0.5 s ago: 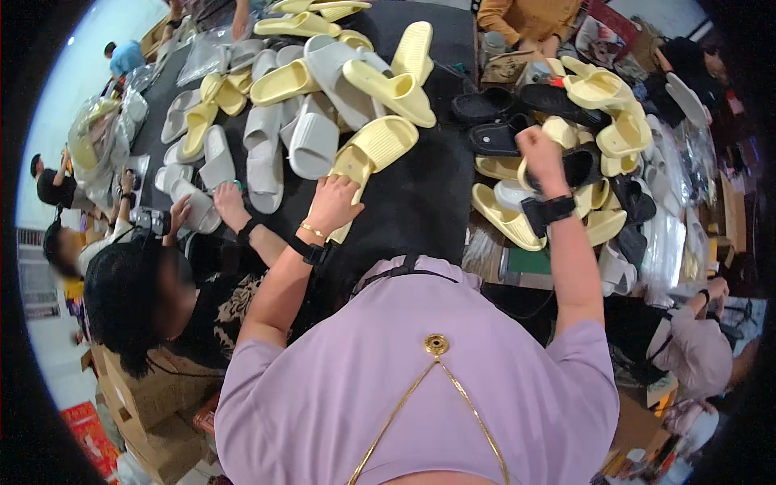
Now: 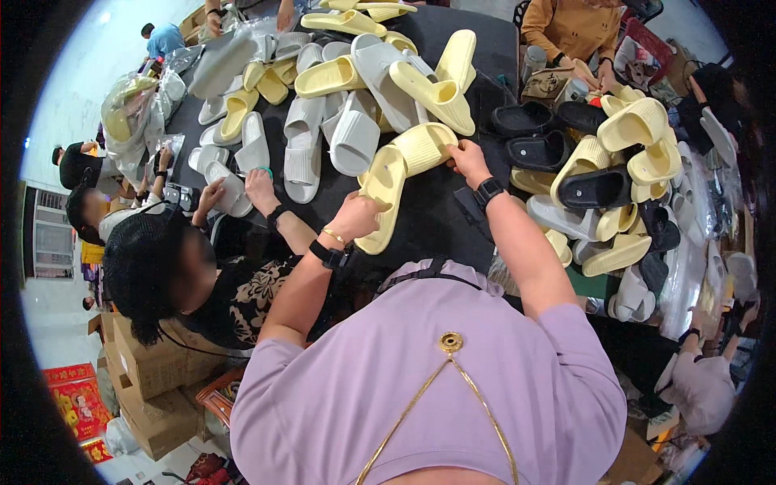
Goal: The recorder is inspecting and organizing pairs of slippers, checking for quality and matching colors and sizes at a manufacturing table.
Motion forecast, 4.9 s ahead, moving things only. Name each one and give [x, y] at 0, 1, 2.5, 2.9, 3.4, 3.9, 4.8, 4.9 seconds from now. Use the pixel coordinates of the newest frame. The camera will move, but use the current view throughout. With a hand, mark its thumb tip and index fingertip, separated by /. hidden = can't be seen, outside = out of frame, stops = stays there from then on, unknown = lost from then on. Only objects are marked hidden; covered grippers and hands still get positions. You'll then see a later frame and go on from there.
yellow slide slipper: [381, 198] [452, 220] [465, 207] stops
yellow slide slipper: [418, 148] [449, 177] [425, 198] stops
thin clear plastic tag tie: hidden hidden [528, 218] [505, 204] [460, 238] [446, 246] [450, 219] [451, 217]
left hand: [375, 225]/[383, 212] [448, 205]/[443, 194] [456, 208]/[440, 210] [488, 233]/[490, 234] [440, 241]/[431, 237] [422, 253]/[404, 255] [429, 227]/[411, 232] [432, 221]/[415, 226]
right hand: [449, 146]/[449, 149] [539, 219]/[534, 224] [532, 214]/[528, 216] [527, 186]/[519, 185] [478, 232]/[475, 234] [468, 238]/[468, 240] [470, 214]/[467, 216] [470, 215]/[467, 216]

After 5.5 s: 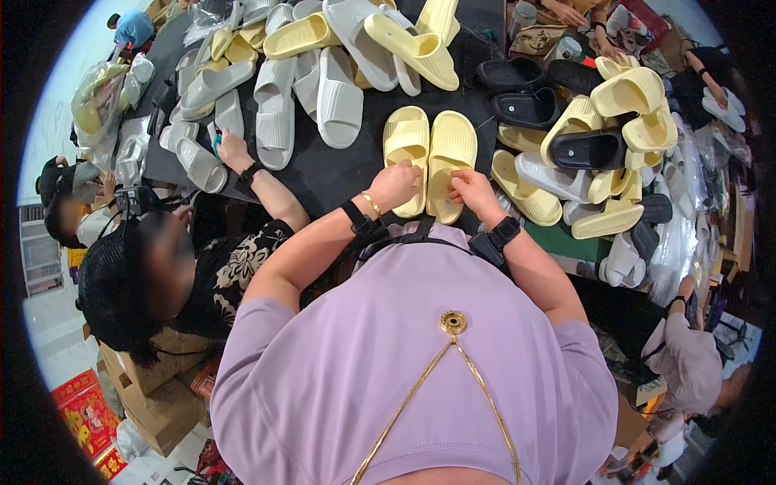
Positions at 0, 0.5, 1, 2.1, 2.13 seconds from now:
thin clear plastic tag tie: [436, 176] [435, 165] [428, 163] [439, 153] [438, 153]
left hand: [418, 185]/[411, 182] [407, 163]/[409, 161] [390, 162]/[391, 156] [421, 162]/[417, 159] [421, 162]/[417, 159]
right hand: [453, 179]/[450, 175] [454, 180]/[449, 179] [462, 178]/[456, 179] [457, 152]/[452, 153] [456, 149]/[451, 150]

